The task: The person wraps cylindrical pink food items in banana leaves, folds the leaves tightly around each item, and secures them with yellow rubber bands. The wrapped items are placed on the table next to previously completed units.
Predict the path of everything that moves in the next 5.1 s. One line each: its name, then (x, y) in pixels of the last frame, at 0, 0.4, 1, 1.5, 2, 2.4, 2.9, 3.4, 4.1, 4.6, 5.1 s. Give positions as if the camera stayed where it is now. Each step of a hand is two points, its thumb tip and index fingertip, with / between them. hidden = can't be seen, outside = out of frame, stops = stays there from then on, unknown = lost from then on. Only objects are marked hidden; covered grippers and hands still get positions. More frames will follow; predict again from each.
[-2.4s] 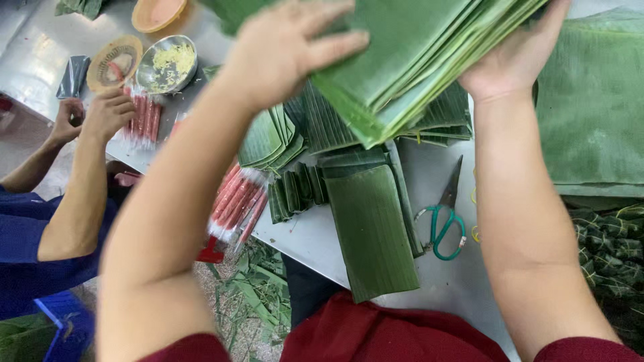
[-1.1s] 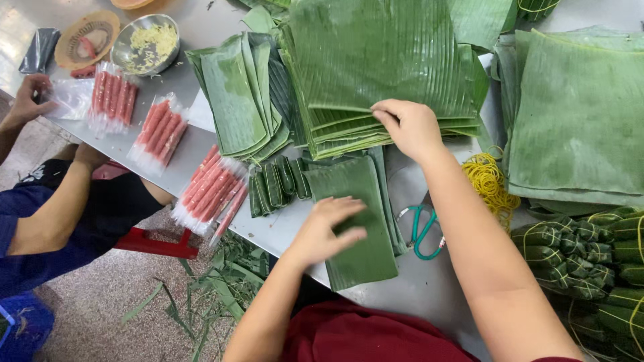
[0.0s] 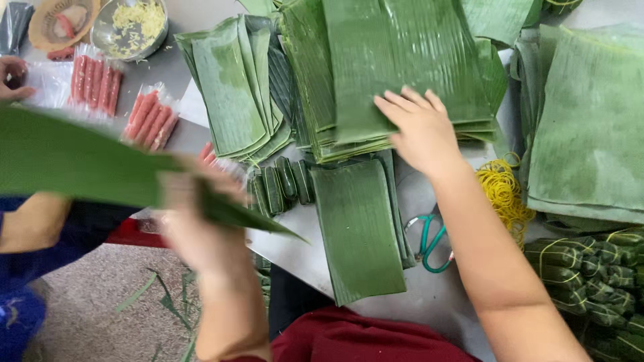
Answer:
narrow banana leaf strip: (111, 166) (351, 190) (356, 195) (395, 261) (368, 275) (372, 253) (354, 219) (358, 220) (358, 221) (358, 221) (361, 210)
pink sausage in plastic wrap: hidden hidden hidden hidden hidden hidden hidden hidden (339, 243) (361, 251) (364, 244)
small rectangular banana leaf: (359, 233) (359, 233) (359, 233) (359, 233) (359, 233) (359, 233) (359, 233) (359, 233) (359, 233) (359, 233) (344, 203)
left hand: (191, 181)/(194, 173) (335, 208)/(338, 192) (372, 228)/(347, 212) (365, 223)/(376, 216) (376, 253)/(386, 251) (357, 264)/(363, 247) (226, 209)/(209, 203) (218, 201)/(201, 191) (331, 248)/(331, 233) (345, 250)/(334, 259) (362, 275)/(360, 248)
right hand: (391, 135)/(380, 99) (369, 210)/(356, 202) (373, 210)/(360, 200) (390, 228)/(375, 214) (365, 241)/(374, 221) (381, 258)/(368, 232) (371, 270)/(348, 252) (376, 277)/(351, 252) (373, 257)/(364, 233) (383, 252)/(396, 255) (387, 273)/(374, 248)

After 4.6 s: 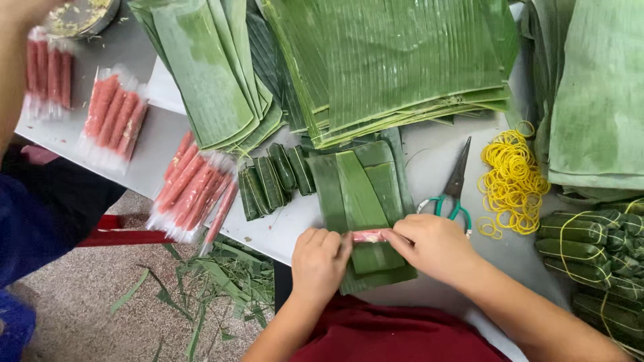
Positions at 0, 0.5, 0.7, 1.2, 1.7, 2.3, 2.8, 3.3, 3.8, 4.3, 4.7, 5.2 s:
narrow banana leaf strip: (362, 206) (368, 196) (365, 195) (361, 187) (360, 175) (358, 218) (361, 213) (358, 197) (359, 203) (357, 198) hidden hidden
small rectangular banana leaf: (354, 221) (360, 213) (356, 207) (355, 198) (351, 183) (369, 234) (368, 237) hidden hidden hidden hidden hidden
dark rectangular banana leaf: hidden hidden (378, 263) (378, 263) (378, 263) (378, 263) (367, 207) (362, 192) (363, 189) (362, 186) (359, 177) (355, 168)
left hand: (350, 236)/(338, 245) (369, 264)/(367, 237) (368, 246)/(369, 228) (363, 235)/(356, 223) (361, 211)/(359, 198) (372, 299)/(374, 274) (360, 278)/(361, 258) (365, 228)/(366, 207) (366, 236)/(364, 222) (362, 225)/(355, 208) (360, 208)/(358, 190) (354, 180)/(349, 144)
right hand: (389, 237)/(403, 240) (396, 262)/(382, 237) (385, 241)/(381, 229) (376, 235)/(376, 222) (376, 217)/(372, 198) (379, 255)/(368, 234) (387, 288)/(376, 233) (384, 241)/(381, 213) (379, 241)/(376, 222) (374, 224)/(373, 203) (378, 206)/(371, 180) (364, 179)/(362, 149)

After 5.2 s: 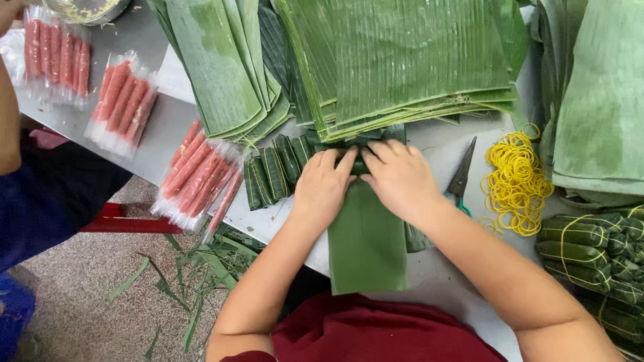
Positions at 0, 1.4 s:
dark rectangular banana leaf: (359, 163) (362, 208)
left hand: (356, 178)/(351, 142) (351, 200)/(344, 170)
right hand: (366, 177)/(364, 148) (422, 306)/(400, 275)

